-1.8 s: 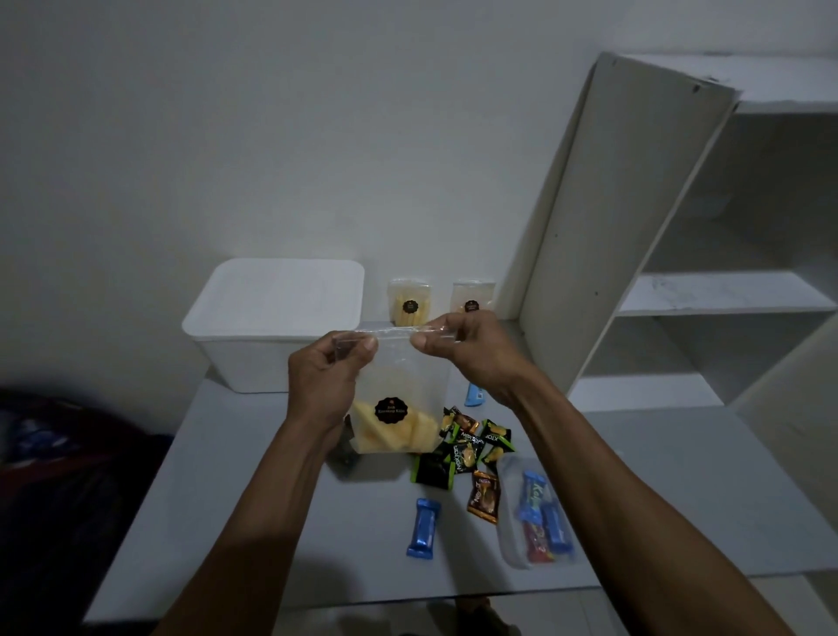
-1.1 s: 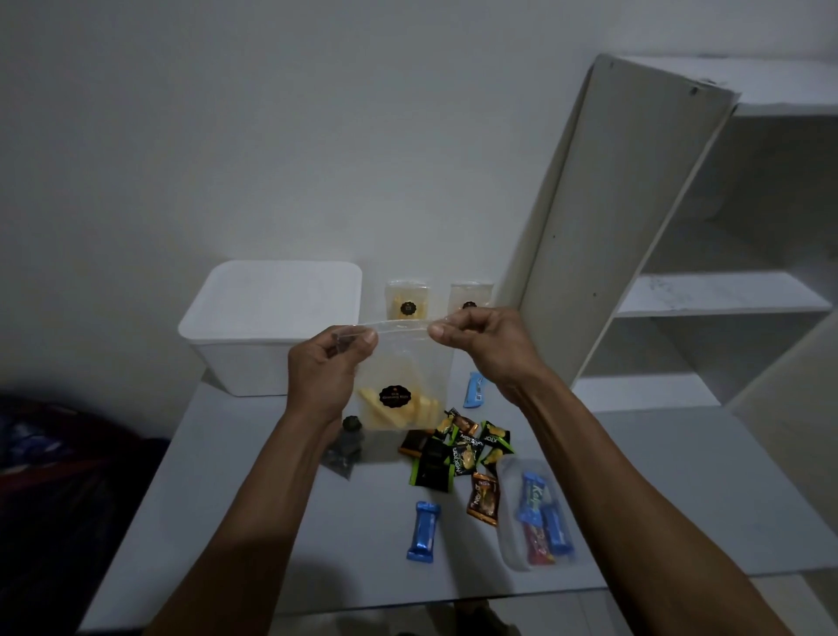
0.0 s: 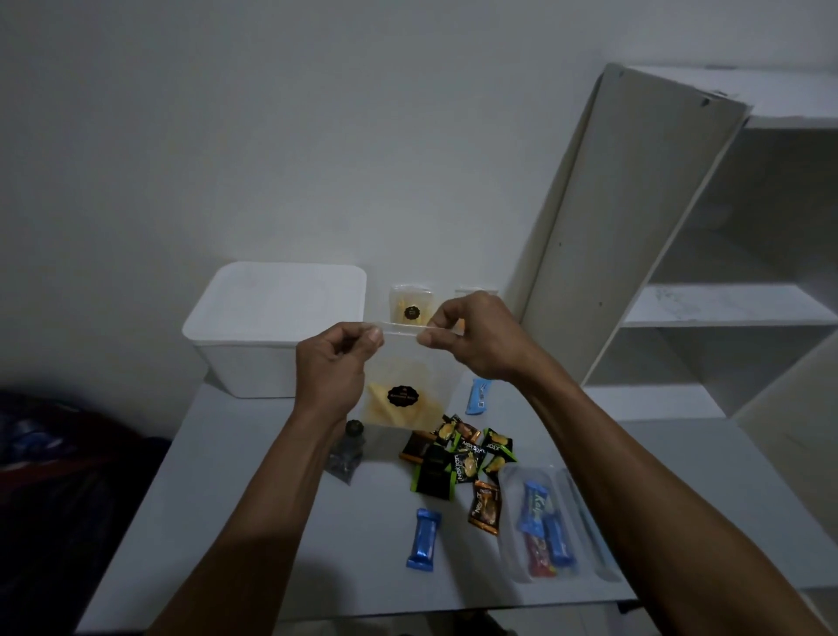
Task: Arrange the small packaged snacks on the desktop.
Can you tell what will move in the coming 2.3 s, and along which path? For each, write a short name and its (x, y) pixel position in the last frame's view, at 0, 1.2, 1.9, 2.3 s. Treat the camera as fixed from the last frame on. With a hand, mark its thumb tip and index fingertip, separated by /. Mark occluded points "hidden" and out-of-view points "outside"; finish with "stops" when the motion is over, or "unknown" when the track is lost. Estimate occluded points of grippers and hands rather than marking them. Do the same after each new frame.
large clear bag of yellow snack sticks: (406, 380) (395, 400) (411, 398) (437, 358)
left hand: (376, 334)/(379, 332) (392, 343)/(396, 356) (384, 337)/(385, 342) (407, 320)/(403, 320)
right hand: (417, 334)/(429, 340) (408, 355)/(405, 363) (459, 342)/(459, 350) (477, 328)/(476, 333)

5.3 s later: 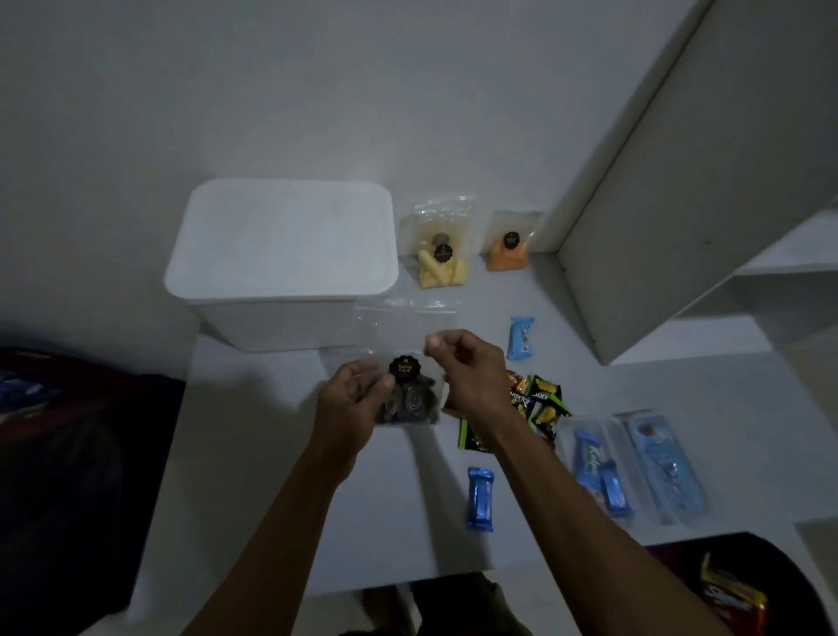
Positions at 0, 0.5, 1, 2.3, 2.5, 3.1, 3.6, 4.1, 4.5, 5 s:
clear bag of dark snacks: (406, 367) (481, 337) (526, 335) (535, 334) (531, 330) (536, 314) (535, 328) (554, 322) (562, 335) (560, 332)
left hand: (389, 381)/(381, 367) (425, 270)/(430, 271) (488, 250)/(496, 260) (489, 259)/(493, 264) (486, 255)/(487, 258) (472, 239)/(475, 237) (509, 262)/(499, 256) (495, 245)/(496, 245) (518, 253)/(528, 259) (507, 257)/(518, 281)
right hand: (431, 339)/(427, 345) (507, 287)/(504, 294) (505, 249)/(504, 248) (535, 264)/(541, 264) (542, 259)/(546, 257) (556, 234)/(572, 242) (540, 249)/(535, 254) (561, 258)/(576, 264) (565, 247)/(559, 263) (529, 264)/(538, 287)

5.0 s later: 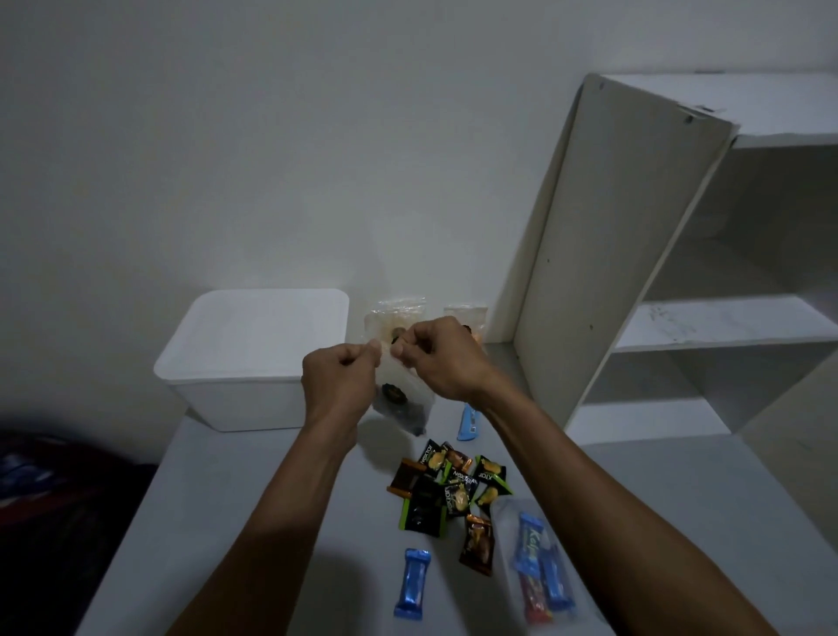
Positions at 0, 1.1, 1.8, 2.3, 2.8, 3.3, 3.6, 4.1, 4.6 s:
clear bag of dark snacks: (401, 391) (435, 440) (418, 426) (465, 378) (468, 342) stops
left hand: (375, 338)/(382, 355) (415, 384)/(414, 374) (379, 382)/(385, 380) (438, 343)/(436, 339) (450, 315)/(450, 311) (449, 307)/(448, 307) (450, 306)/(439, 310) (448, 305)/(436, 308) (339, 341)/(331, 337)
right hand: (393, 343)/(398, 360) (468, 395)/(462, 404) (466, 388)/(462, 392) (503, 342)/(501, 346) (496, 316)/(496, 318) (492, 312)/(491, 312) (489, 315)/(493, 311) (491, 317)/(502, 311) (401, 332)/(410, 323)

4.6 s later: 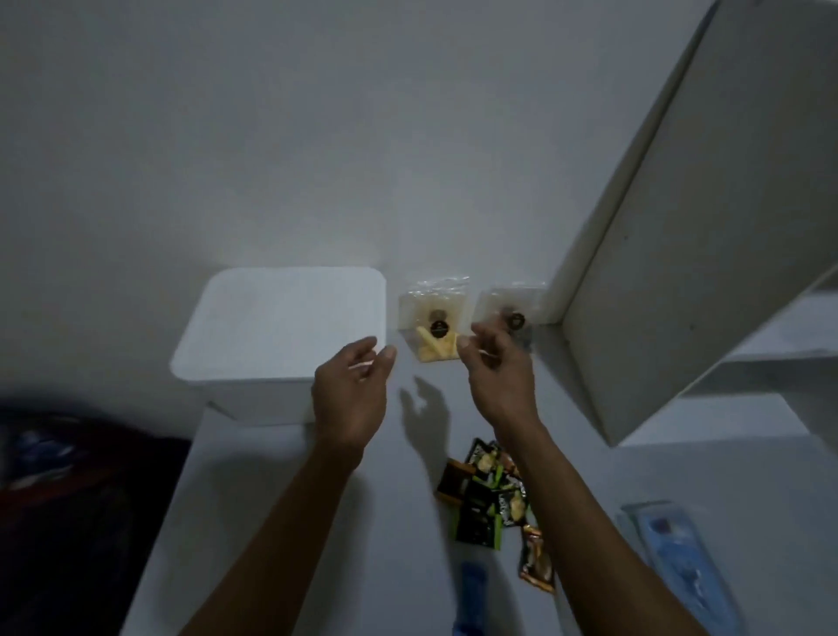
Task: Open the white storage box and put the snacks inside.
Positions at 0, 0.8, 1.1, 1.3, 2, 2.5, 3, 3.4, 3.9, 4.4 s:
white storage box lid: (284, 323) (297, 325) (304, 331) (304, 331) (275, 447) (315, 531) (322, 530) (323, 527) (326, 512) (326, 512)
left hand: (390, 349)/(377, 340) (214, 346)/(189, 332) (217, 341)/(195, 326) (218, 340)/(191, 324) (119, 521)/(82, 479) (219, 595)/(184, 555) (234, 593)/(195, 556) (231, 596)/(192, 559) (275, 532)/(260, 487) (435, 330)/(418, 301)
right hand: (464, 335)/(471, 322) (346, 330)/(377, 314) (348, 330)/(379, 312) (344, 329)/(379, 312) (296, 500)/(359, 453) (342, 575)/(395, 537) (353, 567)/(403, 533) (354, 568)/(401, 532) (391, 523)/(416, 495) (523, 347)/(535, 332)

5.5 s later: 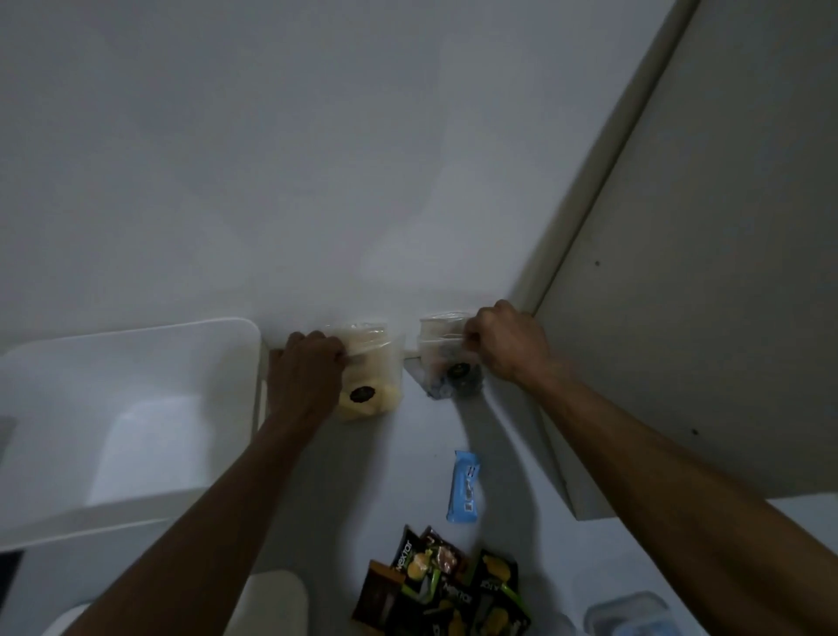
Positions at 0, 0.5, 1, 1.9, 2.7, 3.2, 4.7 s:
large clear bag of yellow snack sticks: (364, 382) (335, 345) (35, 339) (202, 381) (212, 380) stops
clear bag of dark snacks: (452, 366) (451, 367) (39, 427) (216, 400) stops
small clear bag of yellow snacks: hidden hidden (339, 358) (339, 358) (339, 358) (339, 358) (364, 363)
small clear bag of orange snacks: (432, 354) (432, 354) (432, 354) (432, 354) (432, 354) (432, 354) (450, 359)
left hand: (341, 354)/(339, 360) (287, 299)/(286, 301) outside (176, 333)/(176, 336) (123, 339)/(118, 323) (226, 392)/(219, 359) (345, 368)/(346, 357)
right hand: (474, 336)/(473, 337) (454, 322)/(451, 316) outside (193, 357)/(211, 358) (193, 364)/(220, 333) (377, 391)/(397, 358) (472, 342)/(464, 323)

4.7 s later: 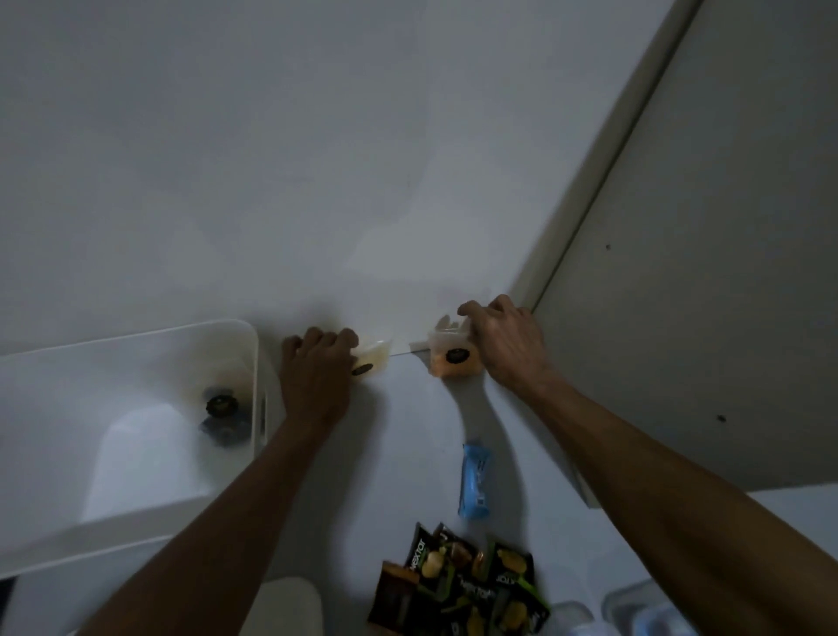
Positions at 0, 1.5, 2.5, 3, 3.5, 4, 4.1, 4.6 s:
small clear bag of yellow snacks: (367, 361) (111, 420) (182, 429) (90, 502) hidden hidden hidden hidden
small clear bag of orange snacks: (454, 351) (119, 484) (207, 465) (206, 460) (206, 460) hidden hidden hidden
left hand: (348, 366)/(348, 355) (110, 391)/(106, 389) (182, 395)/(179, 386) (67, 456)/(69, 421) outside/(275, 622) outside outside outside
right hand: (478, 334)/(468, 314) (104, 439)/(121, 426) (206, 421)/(217, 406) (131, 472)/(157, 414) outside outside outside outside

